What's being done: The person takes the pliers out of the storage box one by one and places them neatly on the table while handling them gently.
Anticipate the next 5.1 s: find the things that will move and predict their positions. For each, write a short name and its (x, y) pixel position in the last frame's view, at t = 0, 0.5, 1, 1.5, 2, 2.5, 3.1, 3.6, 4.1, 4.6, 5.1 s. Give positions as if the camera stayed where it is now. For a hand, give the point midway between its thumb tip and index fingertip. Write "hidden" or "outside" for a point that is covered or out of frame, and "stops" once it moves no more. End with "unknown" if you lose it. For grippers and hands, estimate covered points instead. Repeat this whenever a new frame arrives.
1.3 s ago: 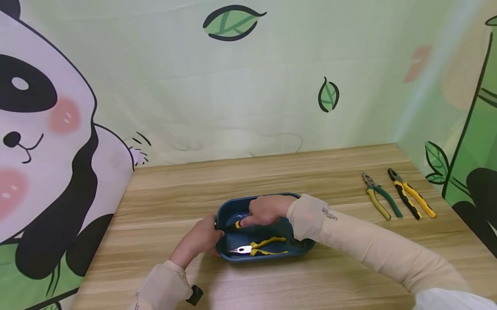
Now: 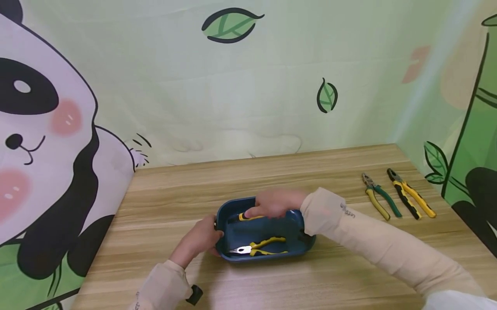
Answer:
yellow and black combination pliers: (247, 216) (249, 208) (248, 203) (246, 194) (245, 185) (245, 179) (247, 178) (246, 178) (244, 179) (238, 181) (239, 181)
right hand: (254, 213) (255, 206) (254, 203) (253, 195) (253, 189) (251, 182) (255, 184) (250, 183) (247, 182) (241, 182) (241, 182)

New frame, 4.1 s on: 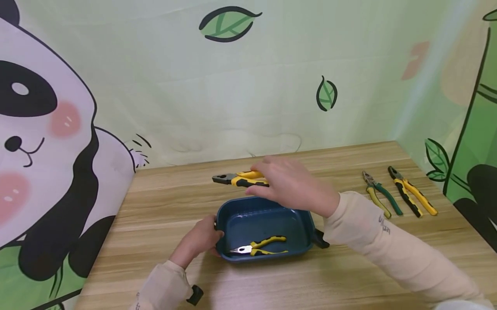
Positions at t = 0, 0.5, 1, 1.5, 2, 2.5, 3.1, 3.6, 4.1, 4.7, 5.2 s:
yellow and black combination pliers: (243, 179) (237, 180) (238, 181) (247, 177) (255, 174) (265, 173) (275, 170) (283, 168) (291, 166) (303, 164) (314, 163)
right hand: (246, 182) (240, 182) (240, 182) (249, 178) (256, 177) (264, 176) (275, 174) (281, 172) (289, 170) (300, 168) (312, 167)

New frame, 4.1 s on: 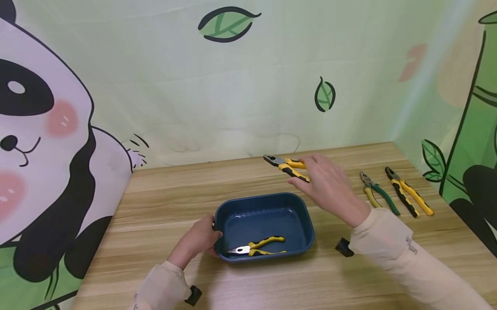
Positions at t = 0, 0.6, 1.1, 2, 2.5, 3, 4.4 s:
yellow and black combination pliers: (290, 166) (301, 164) (312, 163) (335, 161) (349, 161) (357, 158) (361, 153)
right hand: (288, 171) (298, 168) (310, 167) (330, 166) (341, 164) (348, 162) (352, 163)

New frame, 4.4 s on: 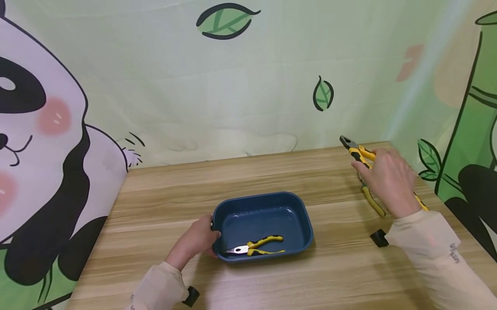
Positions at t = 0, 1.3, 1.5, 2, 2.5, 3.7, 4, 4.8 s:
yellow and black combination pliers: (360, 152) (353, 168) (351, 169) (348, 174) (346, 177) (344, 183) stops
right hand: (350, 162) (341, 177) (341, 179) (338, 183) (336, 184) (333, 190) stops

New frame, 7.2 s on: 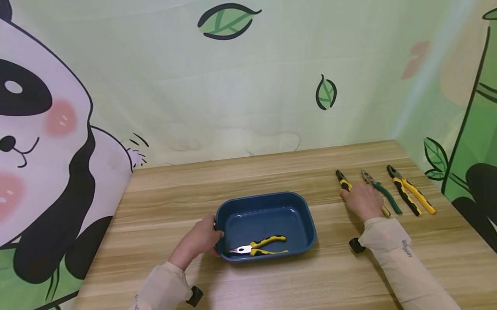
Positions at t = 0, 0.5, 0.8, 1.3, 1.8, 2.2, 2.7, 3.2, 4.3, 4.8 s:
right hand: (336, 193) (335, 195) (334, 195) (333, 195) (332, 194) (332, 195) (334, 194) (335, 191) (336, 161) (335, 151)

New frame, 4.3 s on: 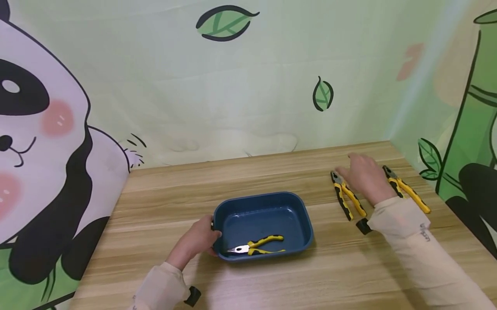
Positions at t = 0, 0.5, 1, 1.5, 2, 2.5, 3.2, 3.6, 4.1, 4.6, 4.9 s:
right hand: (333, 161) (332, 151) (330, 144) (321, 144) (307, 148) (292, 154) (269, 166) (255, 176) (241, 185) (235, 190) (235, 193)

